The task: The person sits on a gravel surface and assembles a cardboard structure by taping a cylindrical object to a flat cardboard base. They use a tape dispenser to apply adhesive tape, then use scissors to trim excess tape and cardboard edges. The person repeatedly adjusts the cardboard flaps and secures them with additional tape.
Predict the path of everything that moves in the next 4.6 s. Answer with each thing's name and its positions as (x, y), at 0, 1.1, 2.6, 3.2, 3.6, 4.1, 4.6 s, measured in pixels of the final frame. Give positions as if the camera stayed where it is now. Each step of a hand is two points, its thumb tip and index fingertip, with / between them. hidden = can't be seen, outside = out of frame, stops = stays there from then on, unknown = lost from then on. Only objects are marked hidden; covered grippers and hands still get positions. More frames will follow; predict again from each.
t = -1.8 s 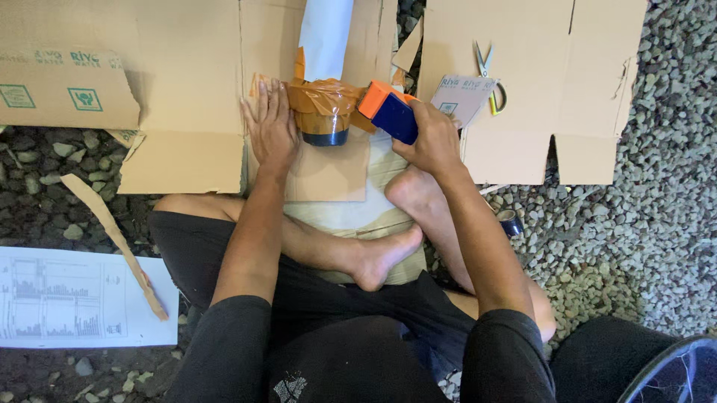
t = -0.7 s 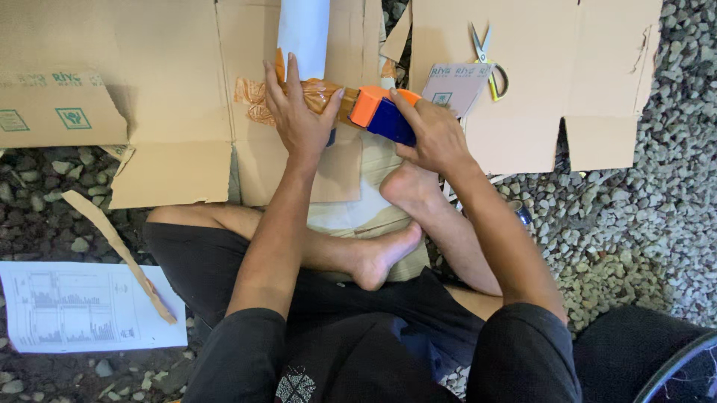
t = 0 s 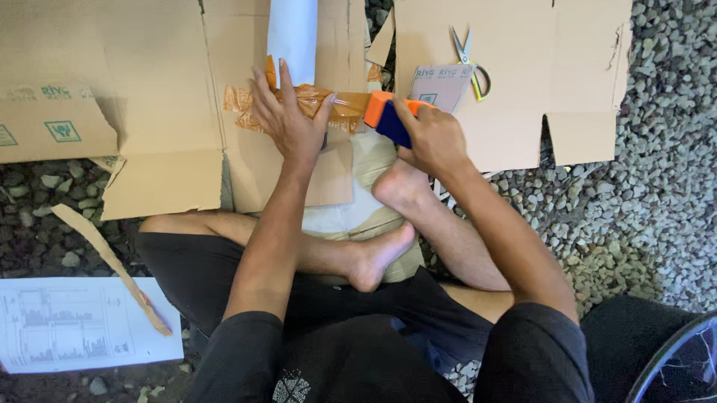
orange and blue tape dispenser: (392, 118) (406, 120) (406, 130) (419, 92) (437, 37) (422, 52) (422, 52)
left hand: (333, 98)/(279, 63) (330, 131)/(342, 97) (338, 134)/(358, 100) (340, 132)/(350, 99) (352, 143)/(365, 121) (263, 120)/(244, 92) (264, 120)/(250, 94)
right hand: (405, 151)/(398, 95) (412, 150)/(411, 100) (412, 161)/(414, 110) (383, 76)/(386, 74) (418, 41)/outside (355, 99)/(343, 56) (344, 100)/(349, 99)

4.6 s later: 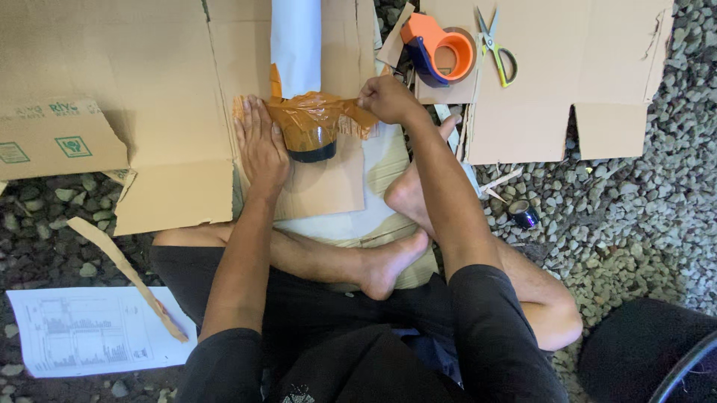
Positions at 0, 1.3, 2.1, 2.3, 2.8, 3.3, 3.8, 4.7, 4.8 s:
right hand: (355, 101)/(361, 100) (350, 135)/(349, 94) (341, 128)/(339, 90) (336, 128)/(343, 91) (334, 138)/(342, 102) (334, 117)/(348, 85) (332, 119)/(346, 85) (342, 113)/(343, 77) (335, 114)/(342, 79)

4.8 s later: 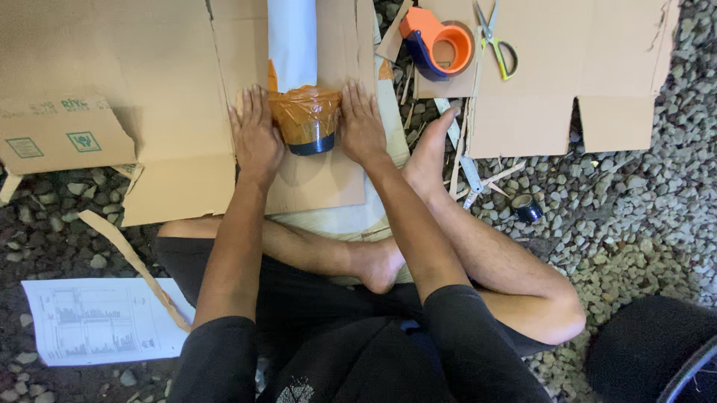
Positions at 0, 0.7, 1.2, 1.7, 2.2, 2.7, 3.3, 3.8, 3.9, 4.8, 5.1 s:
large flattened cardboard box with flaps: (208, 94) (208, 94) (208, 94) (208, 94) (208, 113) (201, 124) (204, 114) (204, 111) (202, 110) (200, 93) (197, 81)
left hand: (269, 124)/(262, 85) (275, 124)/(259, 90) (276, 125)/(257, 92) (277, 144)/(263, 110) (246, 160)/(250, 133) (212, 167)/(212, 129) (295, 154)/(296, 139) (298, 153)/(299, 140) (298, 153)/(300, 140) (295, 163)/(295, 155) (285, 165)/(292, 156)
right hand: (336, 108)/(343, 73) (330, 109)/(345, 77) (332, 118)/(344, 82) (332, 147)/(349, 104) (333, 200)/(332, 161) (333, 156)/(341, 148) (302, 134)/(308, 89) (303, 130)/(306, 83) (304, 129)/(307, 82) (348, 226)/(351, 222) (343, 222)/(346, 218)

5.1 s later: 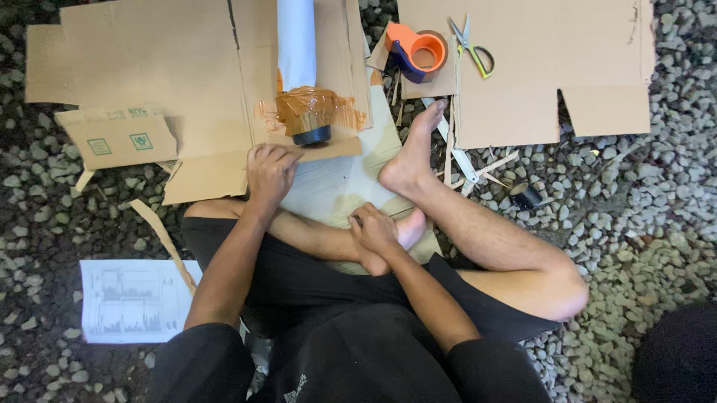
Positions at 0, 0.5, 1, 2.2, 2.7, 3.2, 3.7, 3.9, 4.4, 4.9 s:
large flattened cardboard box with flaps: (224, 87) (231, 99) (238, 113) (238, 113) (238, 113) (238, 113) (238, 113) (238, 113) (239, 141) (238, 148)
left hand: (295, 161)/(300, 152) (313, 204)/(307, 184) (314, 165)/(295, 147) (302, 176)/(297, 160) (288, 158)/(287, 136) (290, 160)/(284, 134) (277, 153)/(275, 132) (289, 197)/(294, 186) outside/(370, 379) outside/(335, 382)
right hand: (351, 221)/(354, 219) (360, 184)/(366, 173) (320, 159)/(335, 137) (346, 165)/(345, 133) (351, 148)/(349, 119) (352, 146)/(352, 111) (371, 132)/(369, 117) (358, 183)/(366, 168) (365, 193)/(370, 179) (370, 188)/(377, 174)

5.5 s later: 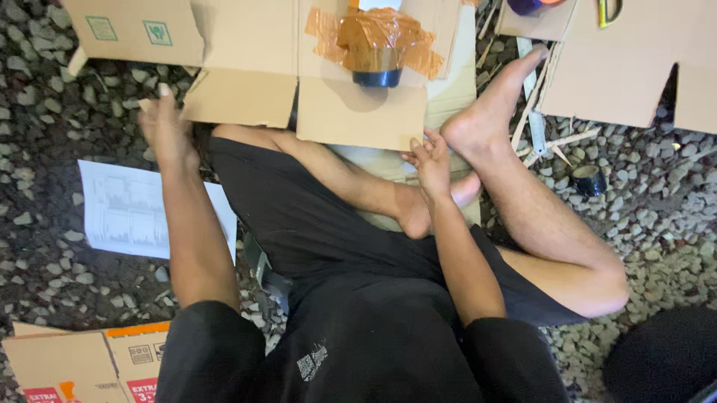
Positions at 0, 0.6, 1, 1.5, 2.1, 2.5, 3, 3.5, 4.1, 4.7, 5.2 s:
large flattened cardboard box with flaps: (272, 40) (277, 34) (281, 28) (278, 28) (279, 29) (285, 27) (296, 21) (293, 20) (292, 37) (291, 24) (292, 7)
left hand: (162, 81)/(163, 87) (223, 94)/(199, 43) (228, 88)/(205, 36) (209, 75)/(194, 42) (206, 78)/(183, 43) (261, 94)/(235, 58) (285, 100)/(275, 66) (264, 128)/(268, 110) (228, 122)/(226, 98) (239, 100)/(223, 75) (237, 128)/(221, 107)
right hand: (414, 140)/(422, 128) (410, 141)/(416, 129) (412, 140)/(423, 120) (394, 151)/(399, 130) (416, 90)/(419, 88) (417, 87)/(421, 86) (422, 86)/(426, 85) (442, 92)/(444, 85) (446, 138)/(441, 119) (433, 144)/(425, 123) (462, 124)/(464, 111)

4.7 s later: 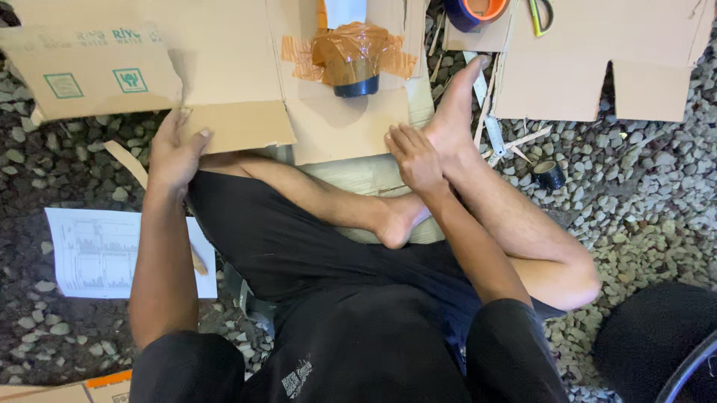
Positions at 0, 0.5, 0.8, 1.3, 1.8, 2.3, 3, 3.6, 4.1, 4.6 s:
yellow-handled scissors: (540, 12) (540, 12) (540, 12) (531, 3) (545, 39) (545, 39) (516, 137) (375, 154) (420, 172) (370, 131)
large flattened cardboard box with flaps: (252, 54) (252, 38) (249, 29) (253, 40) (258, 35) (257, 32) (239, 35) stops
left hand: (206, 130)/(188, 108) (206, 157)/(188, 139) (205, 151)/(199, 139) (209, 139)/(205, 128) (210, 138)/(210, 130) (206, 145)/(208, 138) (409, 203)/(405, 168) (371, 171)/(382, 156) (404, 186)/(411, 176) (295, 96)/(283, 61)
right hand: (400, 154)/(389, 135) (423, 132)/(423, 121) (511, 65)/(521, 41) (523, 34)/(534, 22) (560, 75)/(567, 66) (511, 75)/(528, 74) (568, 180)/(537, 183) (409, 184)/(392, 189) (404, 194)/(403, 175) (371, 151)/(379, 148)

